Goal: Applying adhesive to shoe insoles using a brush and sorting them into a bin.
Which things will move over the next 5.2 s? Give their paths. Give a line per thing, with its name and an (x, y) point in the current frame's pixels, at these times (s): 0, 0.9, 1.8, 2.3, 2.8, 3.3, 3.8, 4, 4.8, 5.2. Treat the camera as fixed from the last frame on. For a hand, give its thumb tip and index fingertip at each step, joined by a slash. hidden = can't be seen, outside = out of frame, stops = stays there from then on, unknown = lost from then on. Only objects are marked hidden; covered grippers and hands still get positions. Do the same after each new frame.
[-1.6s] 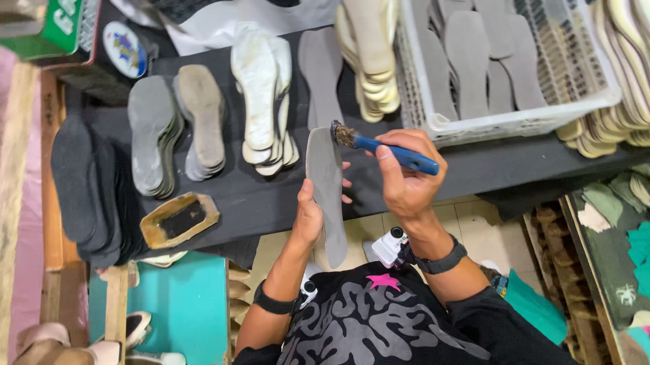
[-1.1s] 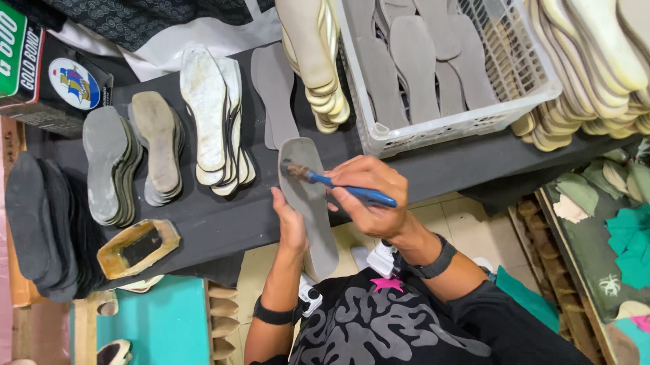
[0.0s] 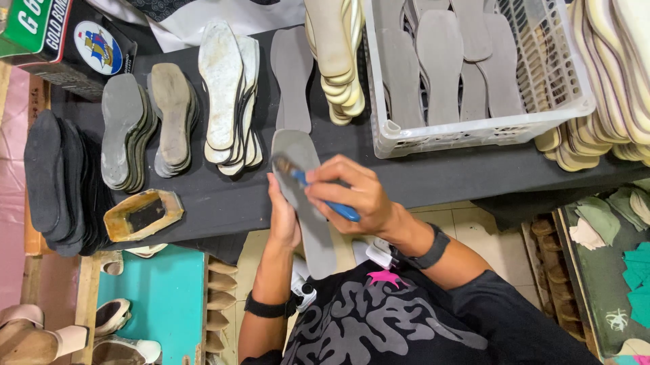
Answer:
gray foam insole: (304, 203) (297, 209) (290, 211) (282, 203) (273, 198) (262, 192) (254, 182) (255, 177) (260, 168) (262, 173)
blue-handled glue brush: (313, 187) (321, 189) (296, 221) (297, 214) (302, 244) (296, 264) (286, 263) (295, 243) (284, 257) (281, 243)
left hand: (267, 178)/(303, 169) (262, 180)/(310, 176) (249, 177)/(306, 173) (237, 175)/(290, 158) (228, 179)/(278, 157) (216, 174)/(269, 152) (204, 165)/(260, 140) (204, 159)/(266, 135) (211, 149)/(270, 127) (214, 153)/(273, 133)
right hand: (317, 191)/(314, 185) (318, 205)/(316, 197) (302, 229)/(296, 224) (298, 224)/(295, 218) (305, 260)/(295, 257) (298, 271)/(287, 268) (295, 276)/(282, 268) (294, 261)/(288, 259) (294, 268)/(280, 260) (286, 250)/(280, 247)

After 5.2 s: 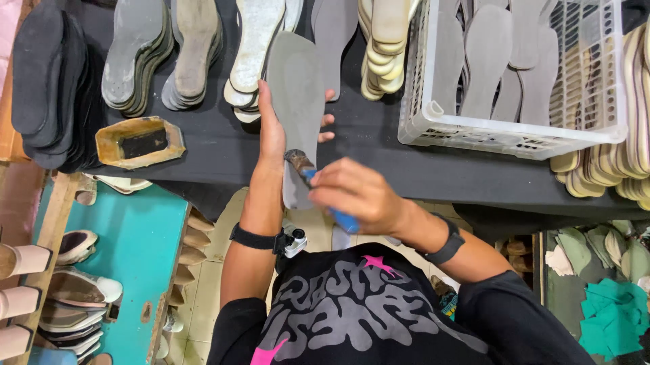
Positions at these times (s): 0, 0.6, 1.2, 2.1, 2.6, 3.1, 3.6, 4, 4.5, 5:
gray foam insole: (298, 119) (294, 117) (297, 114) (302, 114) (257, 100) (237, 99) (243, 105) (255, 114) (299, 152) (263, 160)
blue-handled glue brush: (319, 189) (363, 185) (360, 205) (372, 170) (349, 206) (337, 207) (343, 204) (339, 217) (347, 183) (301, 174)
left hand: (257, 82)/(318, 80) (251, 83)/(316, 77) (251, 81)/(317, 72) (258, 76)/(323, 72) (202, 83)/(253, 46) (182, 100)/(219, 50) (188, 109)/(226, 56) (201, 109)/(252, 64) (248, 124)/(317, 107) (214, 127)/(286, 117)
right hand: (321, 198)/(319, 191) (357, 195)/(356, 187) (357, 218)/(354, 211) (361, 179)/(365, 173) (342, 218)/(342, 211) (333, 215)/(332, 208) (334, 211)/(333, 206) (333, 227)/(331, 216) (341, 192)/(341, 187) (295, 184)/(292, 176)

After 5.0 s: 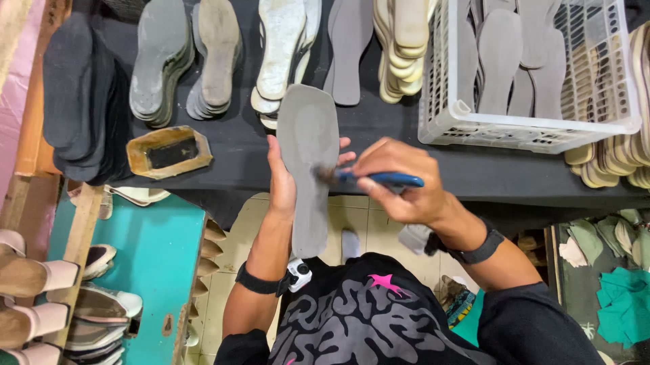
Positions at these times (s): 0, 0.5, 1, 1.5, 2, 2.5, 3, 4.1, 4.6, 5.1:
gray foam insole: (309, 167) (245, 153) (221, 148) (223, 155) (228, 156) (231, 153) (240, 151) (249, 141) (266, 150) (309, 156)
blue-handled glue brush: (366, 177) (265, 200) (216, 170) (230, 130) (234, 138) (250, 134) (281, 134) (236, 179) (254, 173) (346, 123)
left hand: (264, 137)/(328, 125) (201, 114)/(272, 116) (177, 110)/(241, 110) (186, 110)/(246, 119) (199, 111)/(252, 122) (203, 105)/(258, 120) (214, 101)/(267, 114) (217, 99)/(270, 116) (239, 105)/(286, 119) (288, 107)/(329, 125)
right hand: (358, 187)/(358, 180) (262, 211)/(258, 204) (224, 177)/(207, 168) (228, 136)/(224, 127) (231, 150)/(220, 140) (257, 161)/(240, 141) (273, 146)/(266, 138) (233, 188)/(230, 181) (261, 181)/(252, 172) (337, 130)/(340, 122)

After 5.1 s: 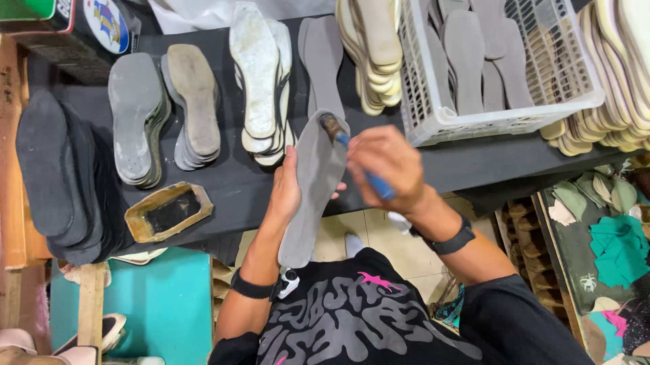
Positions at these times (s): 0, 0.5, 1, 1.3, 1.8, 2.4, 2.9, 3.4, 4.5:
gray foam insole: (315, 186) (350, 178) (380, 173) (371, 167) (390, 174) (395, 177) (378, 184) (316, 220) (115, 277)
blue-handled glue brush: (355, 156) (401, 141) (436, 145) (414, 187) (436, 153) (447, 148) (446, 153) (359, 238) (182, 192)
left hand: (286, 144)/(326, 150) (323, 139)/(359, 141) (355, 136)/(387, 137) (345, 133)/(373, 131) (364, 139)/(387, 137) (372, 145)/(396, 146) (351, 158)/(380, 155) (273, 202)/(308, 188) (49, 287)/(104, 241)
right hand: (347, 163)/(350, 156) (408, 147)/(416, 140) (455, 148)/(462, 140) (444, 193)/(445, 184) (461, 166)/(465, 156) (464, 153)/(472, 148) (455, 157)/(460, 152) (364, 244)/(363, 240) (165, 215)/(139, 215)

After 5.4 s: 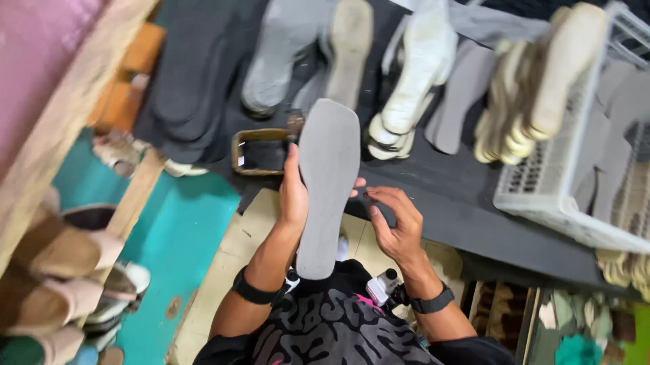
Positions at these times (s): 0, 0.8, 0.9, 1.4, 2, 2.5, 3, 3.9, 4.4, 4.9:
gray foam insole: (326, 186) outside outside outside outside outside outside (647, 192) stops
left hand: (289, 146)/(342, 147) outside outside outside outside outside outside outside outside outside
right hand: (373, 205)/(372, 193) outside outside outside outside outside outside outside/(644, 156) outside outside

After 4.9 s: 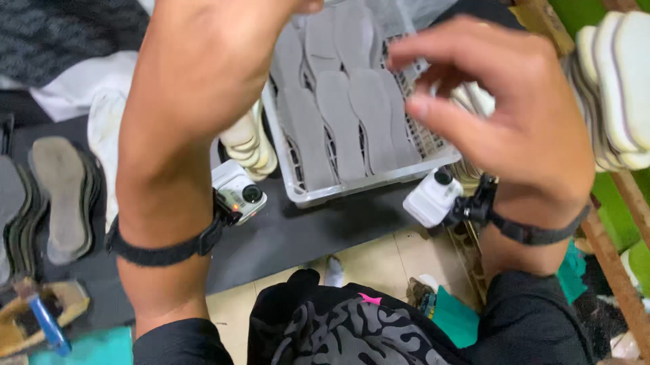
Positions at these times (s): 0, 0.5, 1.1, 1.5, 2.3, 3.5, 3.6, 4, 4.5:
blue-handled glue brush: (44, 316) (44, 316) (44, 316) (44, 316) (44, 316) (4, 295) (7, 293) (15, 313) (27, 308)
gray foam insole: (198, 137) (198, 137) (198, 137) (167, 145) outside outside outside outside outside
left hand: (286, 8)/(303, 13) (60, 330)/(79, 306) outside outside outside outside outside outside outside
right hand: (418, 106)/(405, 68) (257, 240)/(243, 228) (200, 176)/(217, 161) (178, 185)/(200, 165) outside outside outside outside outside

